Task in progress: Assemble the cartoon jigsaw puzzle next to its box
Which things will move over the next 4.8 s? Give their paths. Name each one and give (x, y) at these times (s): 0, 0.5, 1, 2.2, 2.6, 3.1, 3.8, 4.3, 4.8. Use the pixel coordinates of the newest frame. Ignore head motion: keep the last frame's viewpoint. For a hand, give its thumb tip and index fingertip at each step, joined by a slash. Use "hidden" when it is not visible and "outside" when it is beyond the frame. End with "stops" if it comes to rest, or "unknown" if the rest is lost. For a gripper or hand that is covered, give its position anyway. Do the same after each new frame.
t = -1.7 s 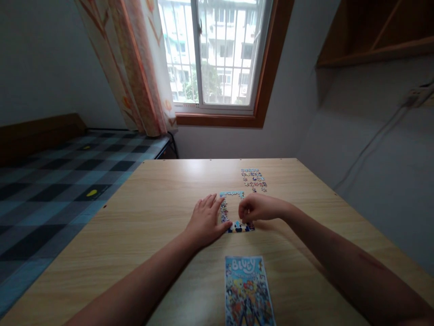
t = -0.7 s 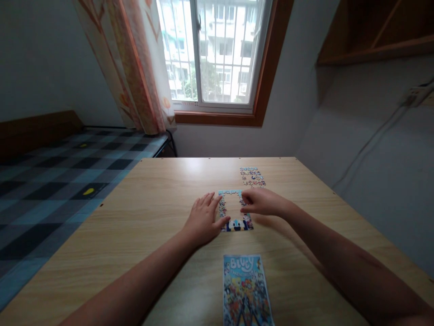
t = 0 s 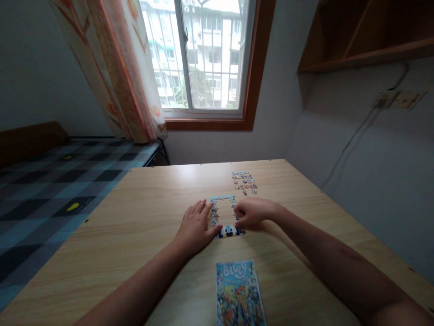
dark blue jigsaw piece: (245, 181) (245, 181) (245, 181) (245, 181) (245, 181) (245, 181) (244, 181) (243, 177) (224, 206)
left hand: (219, 226)/(213, 205) (218, 226)/(212, 205) (217, 222)/(212, 205) (206, 210)/(202, 199) (205, 214)/(202, 200) (205, 214)/(202, 200) (205, 214)/(203, 201) (205, 214)/(203, 200) (211, 212)/(213, 206)
right hand: (238, 227)/(245, 222) (236, 227)/(244, 221) (244, 178)/(251, 185) (258, 169)/(257, 165) (253, 171)/(253, 171) (245, 179)/(245, 178) (246, 183)/(245, 183) (242, 177)/(244, 177) (225, 209)/(219, 204)

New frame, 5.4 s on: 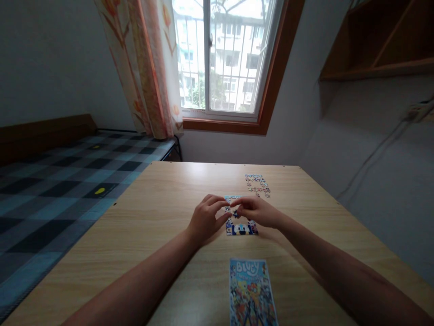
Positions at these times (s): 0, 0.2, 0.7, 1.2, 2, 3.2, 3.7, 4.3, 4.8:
dark blue jigsaw piece: (236, 214) (237, 216) (235, 215) (233, 223) stops
left hand: (231, 213)/(231, 206) (233, 216)/(234, 209) (234, 217)/(234, 214) (231, 224)/(233, 223) (233, 227)/(231, 221) (230, 224)/(232, 221) (230, 223)/(235, 224) (219, 210)/(226, 209) (209, 212)/(218, 213)
right hand: (236, 213)/(230, 209) (238, 215)/(231, 200) (238, 213)/(231, 199) (247, 205)/(241, 207) (245, 223)/(234, 226) (245, 222)/(235, 226) (250, 209)/(246, 216) (280, 187)/(276, 182) (284, 186)/(281, 179)

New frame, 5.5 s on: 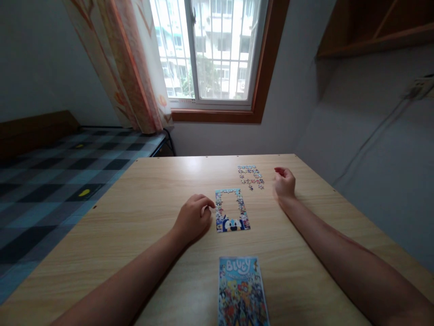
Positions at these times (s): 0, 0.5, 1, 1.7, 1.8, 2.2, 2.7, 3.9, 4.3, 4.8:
dark blue jigsaw piece: (225, 217) (225, 217) (225, 217) (224, 220) (224, 220) (226, 218) (228, 214) (224, 210) stops
left hand: (205, 209)/(213, 210) (221, 221)/(218, 221) (225, 225)/(217, 222) (225, 225)/(221, 222) (225, 225)/(221, 223) (224, 226)/(221, 224) (223, 227)/(220, 224) (221, 213)/(221, 208) (220, 214)/(220, 210) (220, 213)/(219, 211)
right hand: (278, 176)/(275, 170) (231, 209)/(225, 209) (227, 223)/(228, 223) (227, 223)/(226, 220) (227, 223)/(226, 220) (228, 222)/(226, 218) (228, 212)/(223, 211) (224, 211)/(222, 204) (224, 211)/(223, 204) (228, 208)/(226, 201)

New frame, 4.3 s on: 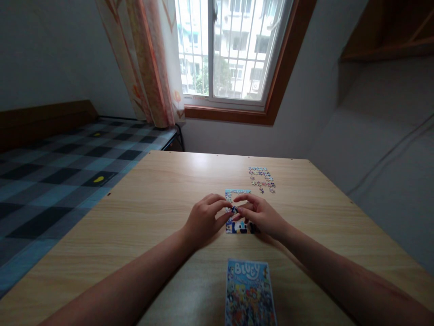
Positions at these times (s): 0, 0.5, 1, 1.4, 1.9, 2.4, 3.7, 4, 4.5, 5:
dark blue jigsaw piece: (235, 209) (234, 208) (234, 208) (235, 208) (244, 196) (248, 217) (248, 216) (247, 220) (248, 221) (244, 216)
left hand: (231, 213)/(232, 209) (231, 213)/(230, 210) (232, 212)/(230, 210) (232, 213)/(231, 210) (235, 217)/(233, 214) (237, 230)/(242, 227) (242, 223)/(242, 215) (245, 225)/(243, 221) (245, 224)/(246, 219) (241, 219)/(241, 216)
right hand: (235, 210)/(234, 203) (239, 208)/(238, 201) (240, 213)/(236, 205) (238, 214)/(236, 207) (248, 201)/(247, 197) (251, 220)/(248, 223) (253, 221)/(251, 203) (251, 227)/(250, 211) (249, 227)/(248, 211) (250, 226)/(248, 215)

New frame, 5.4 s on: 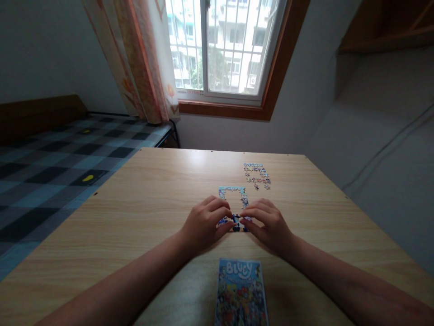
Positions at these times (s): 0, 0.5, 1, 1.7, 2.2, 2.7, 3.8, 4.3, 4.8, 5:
dark blue jigsaw piece: (236, 218) (236, 222) (235, 221) (237, 218) (235, 218) (235, 219) (202, 190) stops
left hand: (235, 222)/(231, 220) (240, 230)/(229, 226) (241, 231)/(231, 222) (226, 215)/(225, 207) (232, 224)/(232, 217) (233, 222)/(233, 218) (199, 192)/(199, 192) stops
right hand: (242, 221)/(241, 219) (242, 222)/(239, 223) (241, 225)/(235, 220) (241, 223)/(239, 220) (240, 222)/(238, 219) (240, 223)/(238, 219) (281, 181)/(278, 177) (276, 185)/(273, 176) (277, 189)/(272, 174) (268, 191)/(262, 181)

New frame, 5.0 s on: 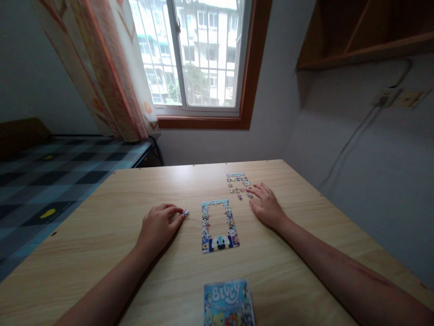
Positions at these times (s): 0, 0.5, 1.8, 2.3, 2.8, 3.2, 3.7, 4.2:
multicoloured jigsaw piece: (240, 197) (244, 204) (248, 216) stops
left hand: (185, 214)/(183, 216) (183, 215)/(183, 214) (186, 214)/(188, 209) (186, 214)/(189, 209) (178, 214)/(184, 210) (186, 217)/(187, 211) (188, 218)/(189, 214) (186, 217)/(187, 214)
right hand: (252, 201)/(246, 191) (245, 208)/(244, 205) (250, 214)/(249, 216) (250, 217)/(250, 217) (249, 217)/(248, 218) (248, 217)/(247, 217) (247, 216)/(246, 217) (249, 207)/(246, 203)

